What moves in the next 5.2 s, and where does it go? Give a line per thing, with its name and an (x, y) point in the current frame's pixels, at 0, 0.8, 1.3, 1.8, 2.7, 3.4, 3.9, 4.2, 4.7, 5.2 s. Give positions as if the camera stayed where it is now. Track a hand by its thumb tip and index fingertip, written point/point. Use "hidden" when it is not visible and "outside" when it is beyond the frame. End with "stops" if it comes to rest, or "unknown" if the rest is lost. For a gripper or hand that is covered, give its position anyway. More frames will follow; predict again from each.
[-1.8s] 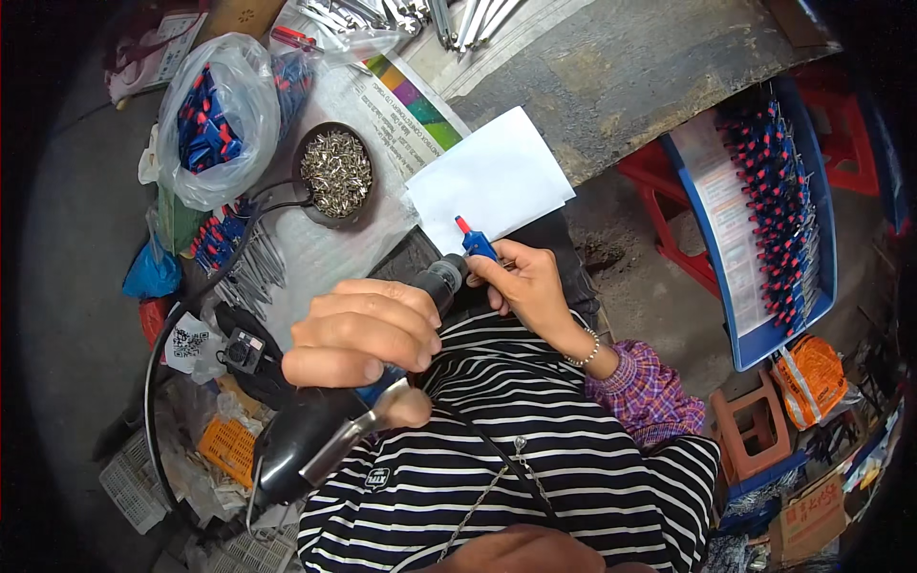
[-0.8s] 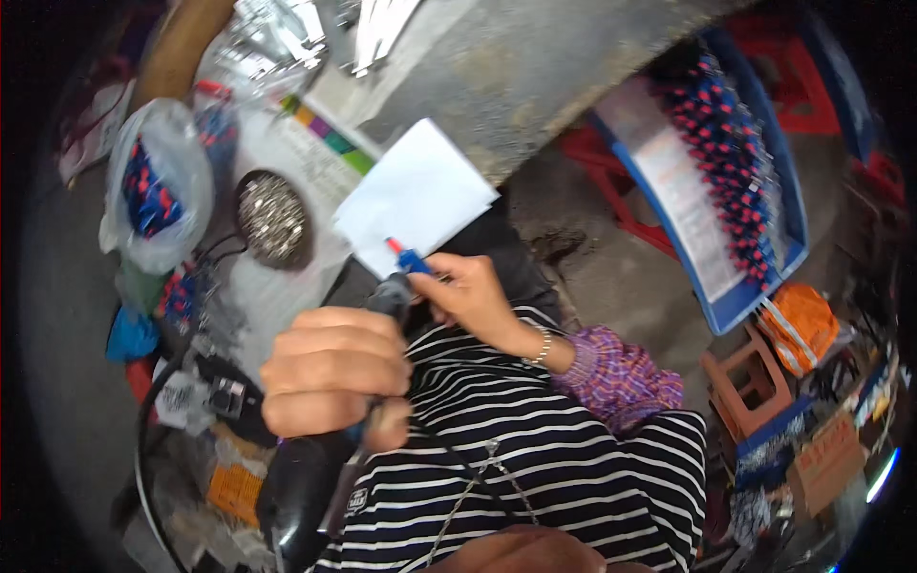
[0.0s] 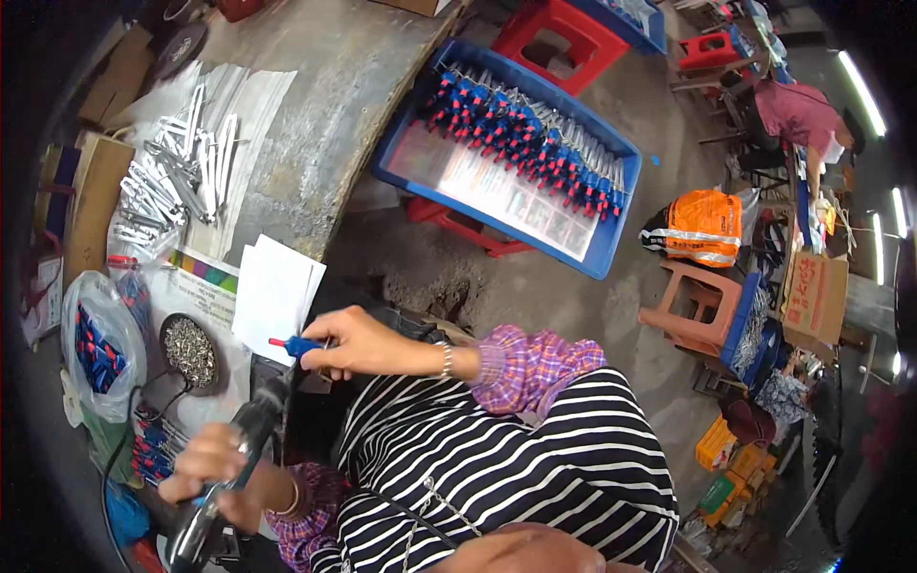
black corded electric screwdriver: (222, 473) (217, 479) (220, 468) (226, 473) (290, 512) (278, 513) (254, 560) (215, 515) (208, 461) (157, 423)
blue and red part with metal stem: (302, 347) (605, 153) (571, 143) hidden hidden hidden hidden hidden hidden hidden
blue and red part with metal stem: hidden hidden hidden hidden (160, 448) (149, 455) (225, 385) (322, 319) (307, 339) (315, 274)
left hand: (233, 496)/(201, 483) (226, 477)/(201, 463) (230, 459)/(204, 444) (241, 462)/(215, 449) (322, 517)/(289, 506) (300, 517)/(277, 508) (291, 560)/(258, 545) (248, 506)/(215, 487) (252, 443)/(210, 427) (183, 372)/(149, 368)
right hand: (307, 360)/(307, 353) (594, 159)/(598, 140) (576, 158)/(562, 135) (569, 171)/(574, 142) (203, 444)/(186, 459) (176, 470)/(171, 475) (238, 382)/(214, 352) (322, 313)/(318, 322) (315, 348)/(317, 351) (324, 285)/(316, 269)

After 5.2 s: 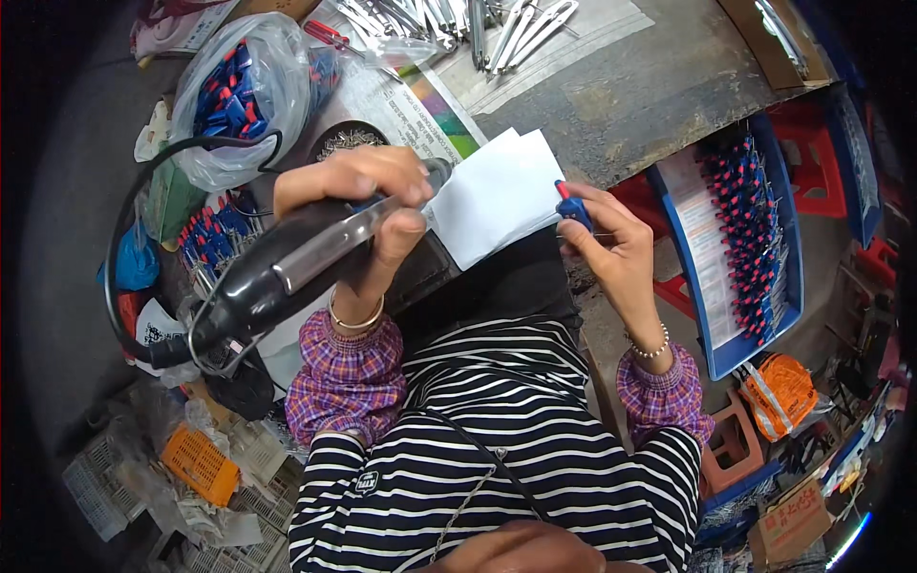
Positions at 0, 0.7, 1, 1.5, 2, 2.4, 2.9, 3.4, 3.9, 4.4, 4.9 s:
black corded electric screwdriver: (315, 251) (324, 269) (336, 353) (368, 379) (420, 368) (417, 369) (396, 365) (395, 358) (398, 345) (439, 359) (437, 351)
blue and red part with metal stem: (575, 213) (504, 262) (491, 255) stops
left hand: (421, 219)/(355, 173) (407, 284)/(340, 217) (402, 398)/(350, 336) (446, 414)/(398, 363) (497, 385)/(464, 360) (503, 368)/(458, 356) (475, 378)/(424, 341) (476, 378)/(418, 336) (469, 383)/(415, 335) (522, 375)/(492, 348) (523, 348)/(491, 313)
right hand: (566, 225)/(565, 203) (498, 279)/(492, 266) (484, 267)/(478, 269) (482, 267)/(479, 280) stops

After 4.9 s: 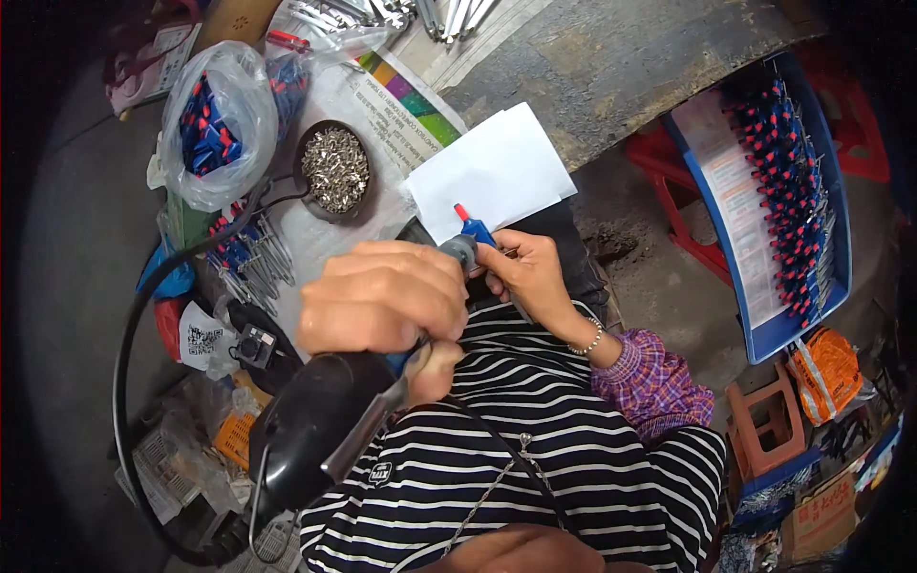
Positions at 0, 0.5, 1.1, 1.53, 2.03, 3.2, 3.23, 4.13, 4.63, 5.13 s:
black corded electric screwdriver: (355, 372) (353, 374) (283, 353) (298, 349) (305, 327) (304, 362) (305, 360) (305, 369) (362, 367) (352, 375)
blue and red part with metal stem: (477, 235) (478, 228) (694, 235) (833, 270) hidden hidden hidden hidden hidden hidden
blue and red part with metal stem: hidden hidden hidden hidden hidden hidden hidden hidden (230, 259) (230, 237)
left hand: (469, 360)/(402, 334) (464, 354)/(391, 324) (257, 385)/(232, 347) (297, 357)/(279, 325) (320, 330)/(297, 292) (340, 376)/(321, 343) (340, 375)/(321, 342) (347, 385)/(326, 345) (397, 406)/(373, 374) (377, 403)/(352, 380)
right hand: (472, 250)/(471, 264) (471, 241)/(471, 259) (663, 257)/(679, 230) (830, 271)/(840, 252) (807, 276)/(816, 254) (806, 269)/(789, 263) (807, 268)/(790, 260) (821, 277)/(812, 268) (368, 293)/(333, 285) (267, 221)/(255, 220)

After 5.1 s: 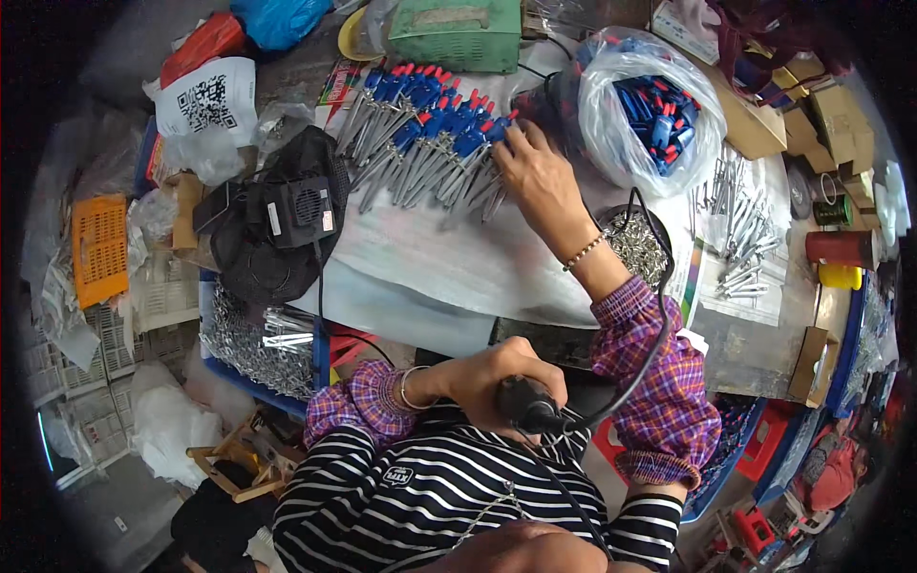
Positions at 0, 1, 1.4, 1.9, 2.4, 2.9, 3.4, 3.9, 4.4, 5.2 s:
black corded electric screwdriver: (527, 404) (650, 387) (699, 400) (691, 430) (692, 432) (693, 430) (682, 451) (688, 451) (694, 436) (697, 453)
blue and red part with metal stem: (500, 133) (705, 413) (653, 389) (646, 379) stops
left hand: (533, 443)/(552, 415) (645, 446)/(658, 381) (688, 438)/(707, 388) (673, 457)/(702, 423) (671, 463)/(701, 428) (674, 468)/(698, 434) (676, 466)/(684, 453) (678, 463)/(692, 446) (673, 460)/(704, 432) (682, 471)/(703, 453)
right hand: (510, 167)/(501, 148) (695, 408)/(685, 390) (626, 384)/(617, 373) (615, 375)/(602, 377) stops

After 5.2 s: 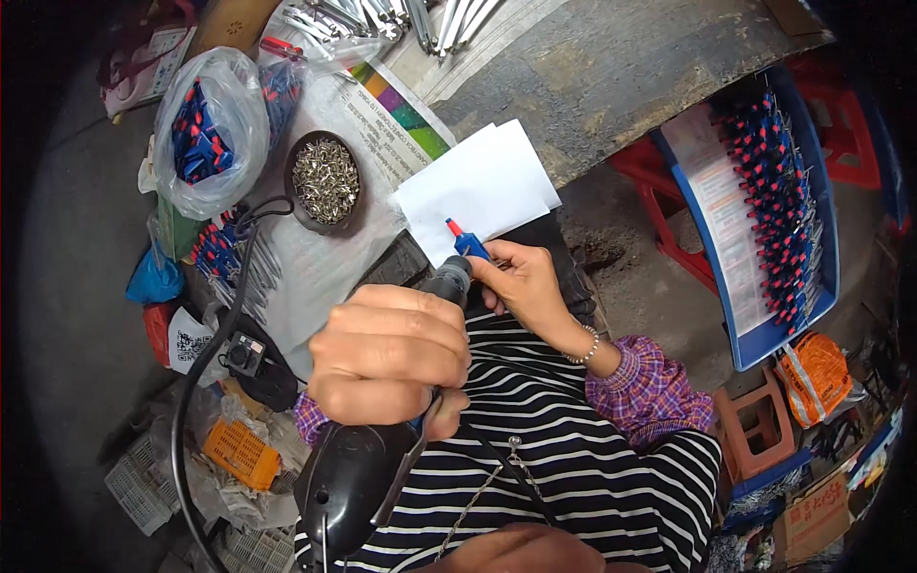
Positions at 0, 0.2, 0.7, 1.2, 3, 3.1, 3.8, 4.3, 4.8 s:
black corded electric screwdriver: (380, 408) (368, 407) (352, 407) (290, 332) (372, 299) (373, 299) (373, 301) (382, 296) (377, 294)
blue and red part with metal stem: (471, 248) (468, 250) (472, 246) (474, 285) (465, 310) (465, 312) (847, 314) (828, 264) (810, 254)
left hand: (480, 409)/(420, 394) (479, 403)/(413, 384) (460, 391)/(388, 378) (370, 339)/(305, 299) (429, 310)/(394, 263) (431, 311)/(395, 263) (420, 310)/(385, 261) (427, 304)/(396, 261) (417, 299)/(395, 259)
right hand: (467, 263)/(462, 267) (464, 264)/(461, 272) (467, 261)/(465, 269) (470, 297)/(459, 291) (465, 331)/(465, 296) (467, 330)/(467, 298) (840, 300)/(846, 285) (819, 265)/(831, 251) (804, 269)/(807, 247)

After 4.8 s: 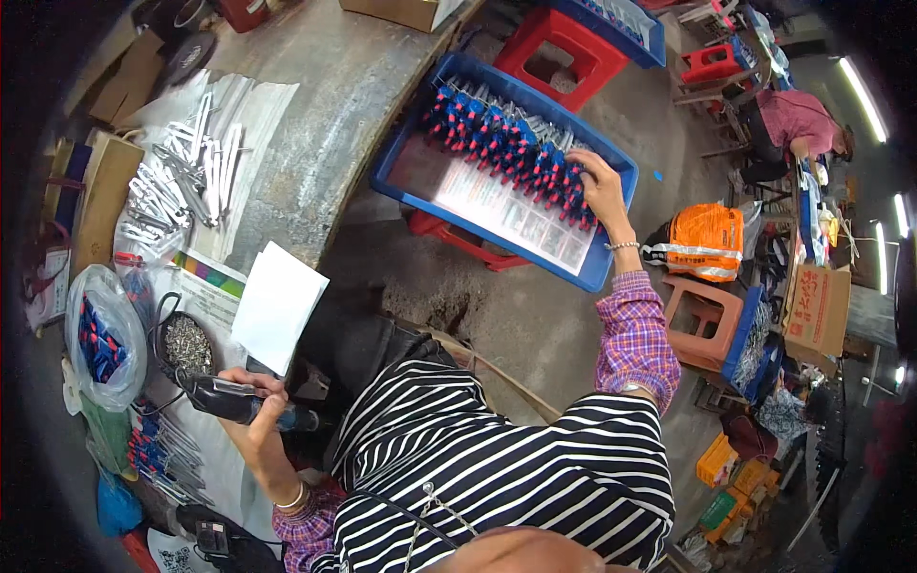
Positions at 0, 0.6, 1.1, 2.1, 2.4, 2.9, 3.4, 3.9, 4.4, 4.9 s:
black corded electric screwdriver: (246, 404) (242, 418) (240, 456) (239, 570) (237, 566) (231, 562) (233, 558) (232, 555) (230, 548) (241, 553)
left hand: (273, 395)/(247, 375) (273, 410)/(247, 388) (284, 467)/(253, 449) (237, 550)/(221, 547) (233, 547)/(219, 539) (231, 544)/(217, 536) (233, 540)/(217, 533) (231, 536)/(216, 530) (229, 532)/(213, 527) (238, 536)/(222, 532)
right hand: (585, 176)/(572, 159) (589, 170)/(585, 151) (491, 133)/(474, 126) (121, 226)/(112, 228) (129, 231)/(140, 229) (132, 238)/(130, 240) (140, 246)/(137, 229) (150, 358)/(136, 370) (155, 310)/(144, 327) (144, 423)/(140, 435)

